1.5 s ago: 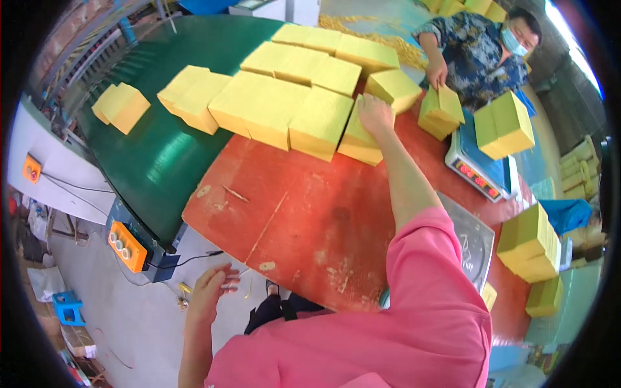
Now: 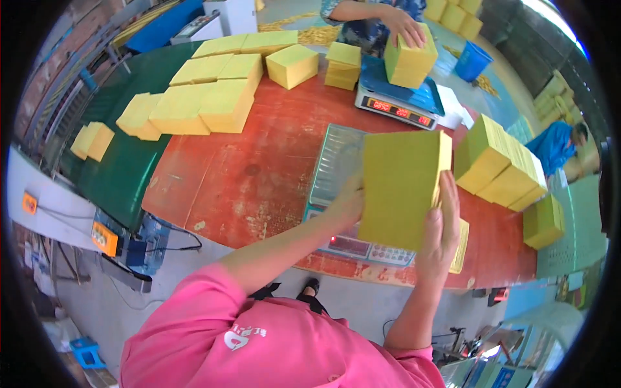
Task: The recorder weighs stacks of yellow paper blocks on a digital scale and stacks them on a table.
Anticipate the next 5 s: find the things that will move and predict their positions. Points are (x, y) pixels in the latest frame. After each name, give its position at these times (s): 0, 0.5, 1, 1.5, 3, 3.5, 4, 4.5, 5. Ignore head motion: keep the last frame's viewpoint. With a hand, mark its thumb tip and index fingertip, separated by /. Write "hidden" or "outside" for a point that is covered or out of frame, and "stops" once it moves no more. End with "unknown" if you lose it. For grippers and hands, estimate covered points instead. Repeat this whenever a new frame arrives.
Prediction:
yellow paper block: (403, 189) (397, 172) (371, 194) (371, 194) (371, 194) (371, 194) (371, 194) (374, 194) (391, 178)
yellow paper block: (292, 66) (292, 66) (295, 71) (286, 128) (383, 122) (418, 135) (411, 137) (407, 134) (417, 128)
left hand: (384, 186)/(388, 171) (316, 200)/(324, 209) (301, 52)/(291, 48) (293, 129)/(291, 100) (333, 116)/(349, 101) (408, 112)/(398, 119) (399, 109)/(389, 116) (368, 119)/(382, 123) (310, 120)/(327, 118)
right hand: (435, 206)/(444, 178) (382, 192)/(393, 168) (284, 186)/(284, 173) (282, 204)/(277, 192) (432, 167)/(420, 155) (442, 164)/(429, 154) (437, 166)/(424, 158) (438, 157)/(424, 150) (457, 178)/(439, 162)

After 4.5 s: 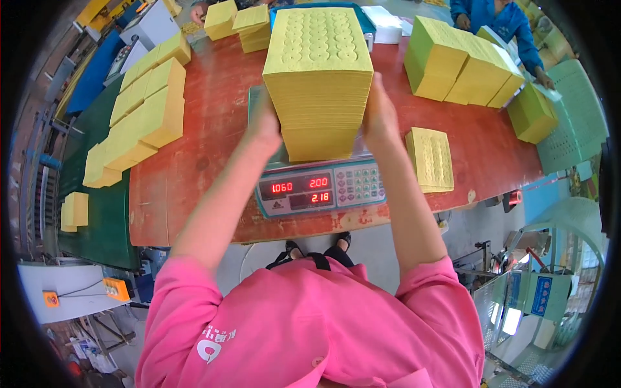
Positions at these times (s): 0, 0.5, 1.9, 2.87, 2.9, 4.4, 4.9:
yellow paper block: (320, 142) (323, 119) (323, 119) (344, 157) (356, 152) (510, 134) (510, 134)
yellow paper block: (318, 66) (319, 55) (319, 55) (346, 87) (353, 91) (532, 113) (532, 113)
tall yellow paper stack: (434, 59) (434, 59) (434, 59) (434, 59) (434, 59) (434, 59) (413, 57)
tall yellow paper stack: (469, 70) (469, 70) (469, 70) (469, 70) (469, 70) (469, 70) (450, 65)
left hand: (266, 71)/(291, 67) (209, 101)/(236, 89) (247, 73)/(260, 72) (298, 62)/(311, 74) (296, 63)/(313, 75) (420, 90)/(408, 84) (418, 95)/(412, 83)
right hand: (372, 76)/(358, 75) (401, 91)/(376, 81) (376, 91)/(361, 83) (372, 168)/(356, 165) (371, 167)/(354, 165) (541, 126)/(546, 114) (513, 60)/(508, 69)

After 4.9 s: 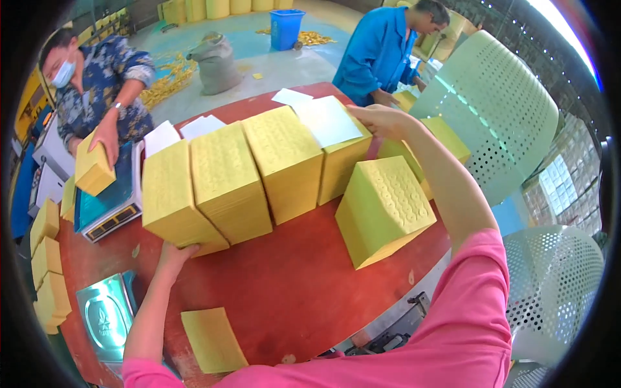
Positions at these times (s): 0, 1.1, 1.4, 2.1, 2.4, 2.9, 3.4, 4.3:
yellow paper block: (367, 236) (367, 236) (367, 236) (382, 249) (376, 219) (379, 206) (398, 190) (398, 190)
yellow paper block: (391, 199) (391, 199) (391, 199) (386, 193) (376, 169) (377, 159) (361, 189) (361, 189)
tall yellow paper stack: (178, 201) (267, 124) (272, 124) stops
tall yellow paper stack: (231, 184) (312, 113) stops
tall yellow paper stack: (285, 163) (348, 103) stops
yellow paper stack with white top sheet: (336, 144) (372, 94) (378, 98) (378, 98) (378, 98) (378, 98) (378, 98) hidden
left hand: (198, 249)/(192, 231) (278, 159)/(258, 137) (283, 173)/(255, 160) (377, 244)/(404, 208) (375, 212)/(393, 176) (377, 202)/(393, 167) (223, 339)/(199, 315) unknown
right hand: (349, 108)/(351, 122) (381, 85)/(381, 87) (413, 59)/(412, 57) (369, 262)/(376, 261) (362, 230)/(371, 230) (367, 225)/(370, 221) (269, 326)/(268, 326) (56, 320)/(50, 315)

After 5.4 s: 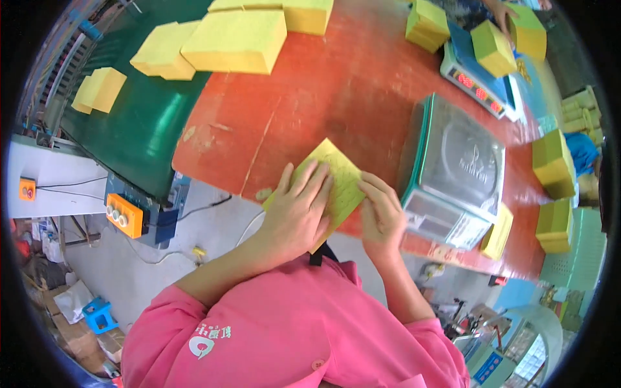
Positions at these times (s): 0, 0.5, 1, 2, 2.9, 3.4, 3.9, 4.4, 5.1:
yellow paper block: (318, 192) (324, 197) (498, 158) (479, 170) stops
yellow paper block: (309, 15) (309, 15) (309, 15) (316, 12) (319, 189) (314, 210) (323, 208) (546, 164) (539, 167)
left hand: (329, 216)/(328, 177) (323, 210)/(310, 158) (460, 133)/(483, 139) outside (310, 244)/(337, 215) (271, 225)/(286, 208) (268, 229)/(287, 207) (541, 134)/(519, 125) (529, 141)/(502, 126)
right hand: (368, 198)/(364, 185) (323, 251)/(317, 225) (496, 188)/(517, 160) (331, 174)/(334, 157) (350, 187)/(351, 164) (336, 222)/(345, 196) (371, 228)/(371, 200) (545, 163)/(530, 153) (527, 162)/(514, 151)

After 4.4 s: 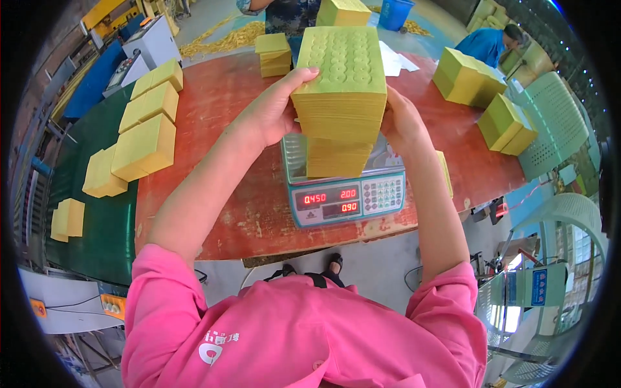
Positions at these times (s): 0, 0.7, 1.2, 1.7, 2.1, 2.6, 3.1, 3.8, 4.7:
yellow paper block: (338, 157) (338, 157) (338, 157) (344, 136) (341, 136) (341, 136) (341, 136) (353, 172) (458, 145)
yellow paper block: (340, 82) (345, 90) (346, 91) (350, 77) (365, 102) (365, 102) (365, 102) (392, 104) (491, 108)
left hand: (316, 68)/(324, 77) (324, 81)/(320, 91) (275, 90)/(288, 95) (302, 83)/(325, 81) (248, 174)/(265, 163) (257, 207)/(277, 197) (257, 139)/(273, 132) (317, 134)/(323, 131) (450, 104)/(444, 110)
right hand: (382, 81)/(364, 87) (375, 96)/(362, 97) (392, 102)/(379, 98) (363, 87)/(352, 89) (414, 155)/(395, 148) (416, 173)/(403, 168) (414, 171)/(403, 166) (398, 162)/(393, 148) (470, 156)/(460, 153)

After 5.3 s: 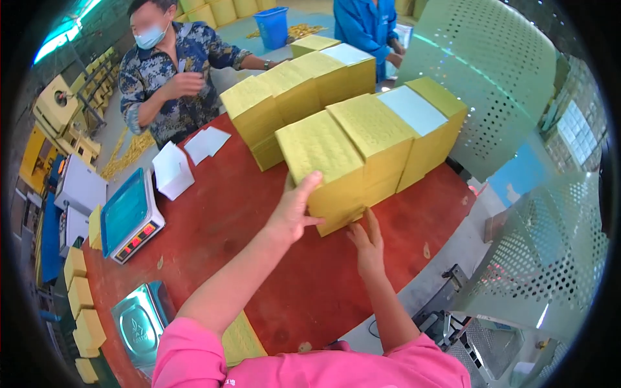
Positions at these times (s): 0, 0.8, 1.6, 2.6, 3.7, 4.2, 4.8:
yellow paper block: (88, 328) (88, 328) (93, 329) outside (126, 337) stops
yellow paper block: (80, 294) (80, 294) (80, 294) (80, 294) (80, 294) (85, 294) (130, 364)
left hand: (318, 172)/(307, 171) (139, 382)/(145, 371) (89, 330)/(87, 325) outside/(128, 385) (116, 347)/(129, 339) (75, 282)/(71, 279) (135, 378)/(126, 364)
right hand: (357, 226)/(365, 211) (179, 370)/(173, 369) outside/(154, 387) outside (127, 359)/(111, 343) (146, 372)/(138, 366) (133, 362)/(125, 352)

